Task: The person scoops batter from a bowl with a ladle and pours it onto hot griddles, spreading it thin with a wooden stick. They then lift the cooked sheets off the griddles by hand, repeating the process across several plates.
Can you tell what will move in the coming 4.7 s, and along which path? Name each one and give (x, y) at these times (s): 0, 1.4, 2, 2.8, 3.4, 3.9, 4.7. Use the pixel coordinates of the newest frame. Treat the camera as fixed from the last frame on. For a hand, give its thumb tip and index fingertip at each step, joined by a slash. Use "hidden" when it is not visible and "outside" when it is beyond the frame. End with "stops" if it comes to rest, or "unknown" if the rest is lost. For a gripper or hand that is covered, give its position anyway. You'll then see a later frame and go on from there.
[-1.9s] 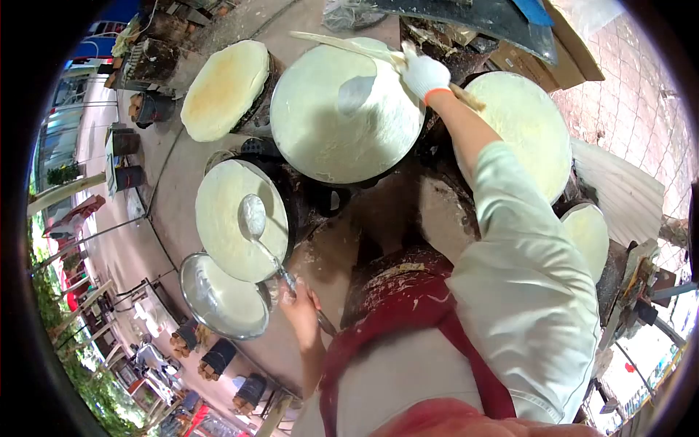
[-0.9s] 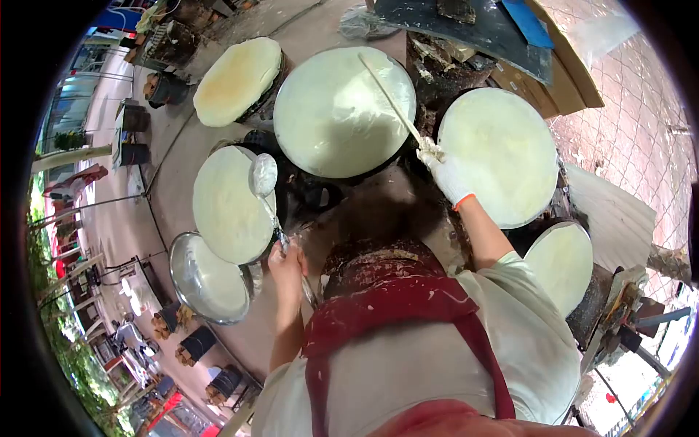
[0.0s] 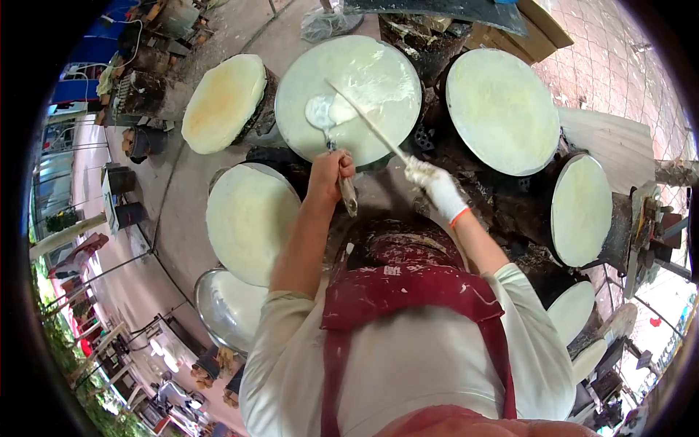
metal ladle: (332, 147) (467, 217) (585, 245) (582, 181) (580, 306) (529, 349) (258, 329)
flat wooden spreading stick: (400, 155) (552, 321) (599, 272) (641, 331) (613, 375) (593, 367) (347, 319)
thin round cooked sheet: (581, 210) (581, 210) (575, 219) (614, 282) (588, 386) (583, 374) (583, 374)
left hand: (344, 149)/(346, 155) (450, 217)/(462, 232) (577, 247)/(585, 257) (576, 175)/(582, 186) (577, 305)/(579, 314) (518, 357)/(520, 366) (262, 337)/(262, 339)
right hand: (410, 173)/(408, 165) (532, 338)/(537, 341) (588, 287)/(587, 285) (636, 325)/(633, 325) (603, 389)/(606, 387) (583, 377)/(584, 378) (375, 350)/(374, 336)

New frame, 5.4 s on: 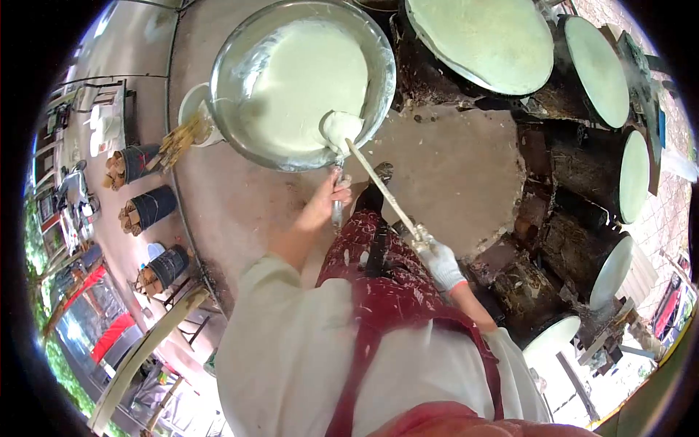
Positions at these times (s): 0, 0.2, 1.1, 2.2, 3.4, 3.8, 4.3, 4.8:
metal ladle: (339, 166) (351, 185) (502, 107) (617, 321) (649, 249) (646, 255) (641, 252) (639, 243)
flat wooden spreading stick: (400, 213) (405, 235) (548, 244) (593, 334) (608, 301) (608, 302) (602, 313) (610, 307)
left hand: (338, 170)/(340, 182) (344, 186)/(346, 192) (490, 111)/(490, 140) (616, 322)/(613, 322) (645, 254)/(643, 253) (641, 260)/(640, 261) (636, 257)/(636, 259) (634, 247)/(633, 248)
right hand: (419, 246)/(422, 242) (423, 270)/(419, 263) (517, 281)/(530, 273) (585, 337)/(583, 338) (603, 308)/(600, 305) (602, 312)/(600, 307) (599, 319)/(598, 314) (606, 317)/(606, 311)

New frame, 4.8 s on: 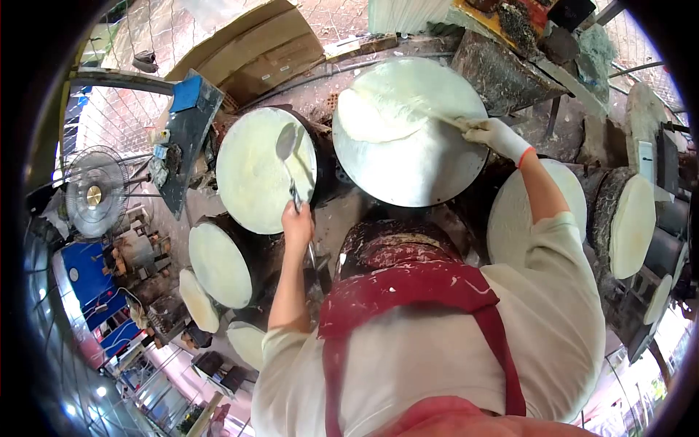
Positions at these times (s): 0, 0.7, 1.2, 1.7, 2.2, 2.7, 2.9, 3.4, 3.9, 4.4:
metal ladle: (294, 191) (331, 203) (258, 205) (250, 239) (292, 258) (315, 254) (314, 258) (320, 262) (380, 171) (398, 166)
flat wooden spreading stick: (450, 121) (449, 177) (349, 193) (372, 205) (410, 218) (453, 198) (480, 148) (473, 203) (480, 194) (420, 216)
left hand: (306, 203)/(306, 210) (326, 230)/(320, 227) (268, 226)/(269, 223) (261, 254)/(263, 254) (307, 270)/(309, 272) (330, 270)/(331, 271) (328, 274)/(330, 275) (334, 276)/(336, 278) (387, 181)/(386, 188) (402, 177)/(401, 180)
right hand: (468, 135)/(462, 124) (479, 194)/(473, 183) (349, 201)/(350, 200) (367, 216)/(370, 226) (419, 238)/(430, 238) (457, 228)/(471, 215) (479, 169)/(497, 157) (464, 229)/(469, 216) (481, 223)/(483, 211) (411, 244)/(411, 237)

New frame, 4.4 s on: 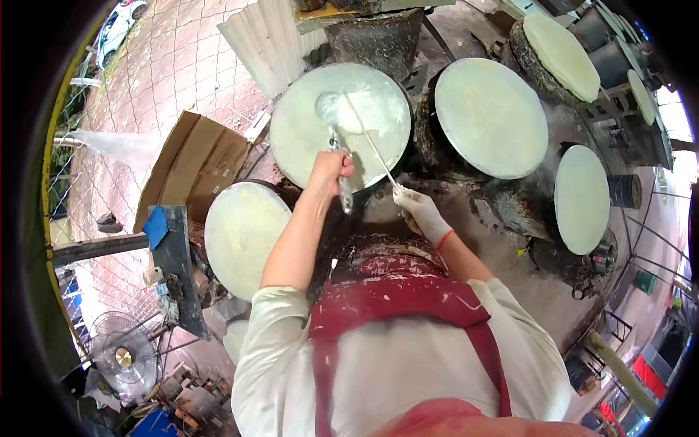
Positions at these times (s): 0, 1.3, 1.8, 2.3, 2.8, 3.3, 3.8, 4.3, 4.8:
metal ladle: (335, 144) (299, 421) outside outside outside outside outside (418, 415) (446, 398)
flat wooden spreading stick: (387, 173) (366, 242) (324, 400) (307, 421) outside (287, 422) (304, 429) (387, 400) (435, 380)
thin round cooked sheet: (335, 415) (335, 415) (335, 415) (347, 412) outside (266, 412) (268, 406) stops
left hand: (346, 150)/(346, 153) (311, 427)/(312, 422) outside outside outside outside outside (425, 415)/(426, 412) (446, 398)/(448, 395)
right hand: (398, 199)/(395, 196) (402, 248)/(394, 232) (342, 397)/(333, 390) (315, 414)/(308, 411) outside (275, 416)/(275, 418) (304, 422)/(293, 426) (402, 399)/(386, 398) (445, 378)/(436, 371)

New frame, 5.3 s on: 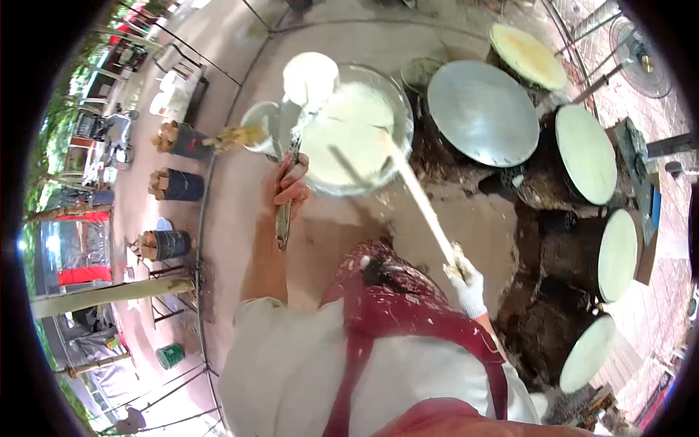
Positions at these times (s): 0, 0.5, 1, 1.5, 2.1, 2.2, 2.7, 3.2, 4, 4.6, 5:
metal ladle: (295, 144) (287, 71) (447, 71) (511, 101) (448, 69) (441, 76) (418, 81) (424, 113) (416, 139) (435, 136) (420, 125)
flat wooden spreading stick: (433, 221) (465, 185) (514, 175) (533, 137) (512, 123) (511, 113) (529, 113) (510, 107) (511, 106) (513, 125) (492, 126)
left hand: (286, 154)/(298, 163) (293, 79)/(299, 89) (437, 69)/(447, 76) (519, 111)/(516, 114) (453, 86)/(455, 85) (444, 94)/(447, 95) (430, 94)/(432, 97) (437, 125)/(438, 130) (427, 150)/(428, 159) (433, 153)/(426, 152) (423, 137)/(419, 133)
right hand: (450, 272)/(454, 255) (462, 228)/(475, 215) (512, 210)/(519, 199) (537, 162)/(543, 157) (513, 140)/(513, 146) (514, 130)/(515, 135) (533, 129)/(534, 128) (526, 125)/(521, 125) (528, 117)/(519, 115) (536, 134)/(530, 135) (491, 134)/(481, 140)

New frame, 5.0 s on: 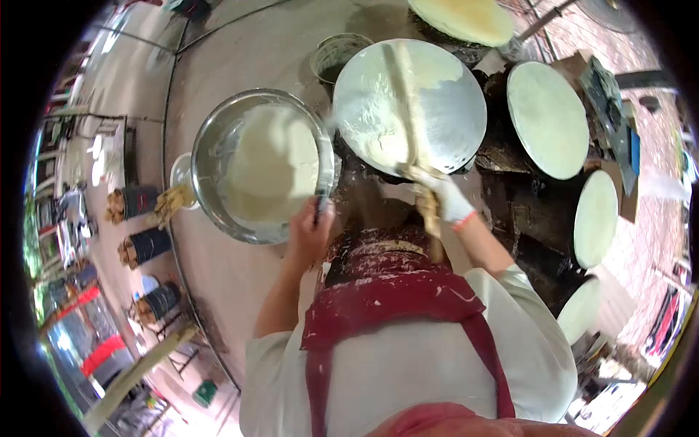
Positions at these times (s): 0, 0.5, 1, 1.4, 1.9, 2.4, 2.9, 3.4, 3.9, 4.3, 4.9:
metal ladle: (323, 191) (244, 226) (274, 238) (318, 239) (335, 233) (330, 246) (372, 214) (390, 112) (392, 127) (364, 127) (482, 194)
flat wooden spreading stick: (418, 153) (415, 167) (429, 174) (464, 165) (465, 164) (465, 85) (492, 149) (481, 152) (456, 172) (455, 166) (484, 264)
left hand: (329, 209)/(325, 201) (256, 238)/(261, 240) (287, 248)/(289, 253) (332, 246)/(333, 248) (349, 244)/(351, 244) (340, 252)/(344, 254) (384, 227)/(387, 228) (400, 124)/(394, 133) (398, 140)/(396, 145) (362, 134)/(369, 139) (465, 206)/(464, 215)
right hand: (416, 169)/(406, 175) (407, 179)/(405, 186) (433, 194)/(435, 199) (473, 177)/(471, 184) (483, 179)/(480, 169) (467, 90)/(476, 76) (498, 172)/(493, 163) (490, 174)/(486, 167) (456, 199)/(457, 190) (455, 189)/(457, 180) (465, 292)/(474, 284)

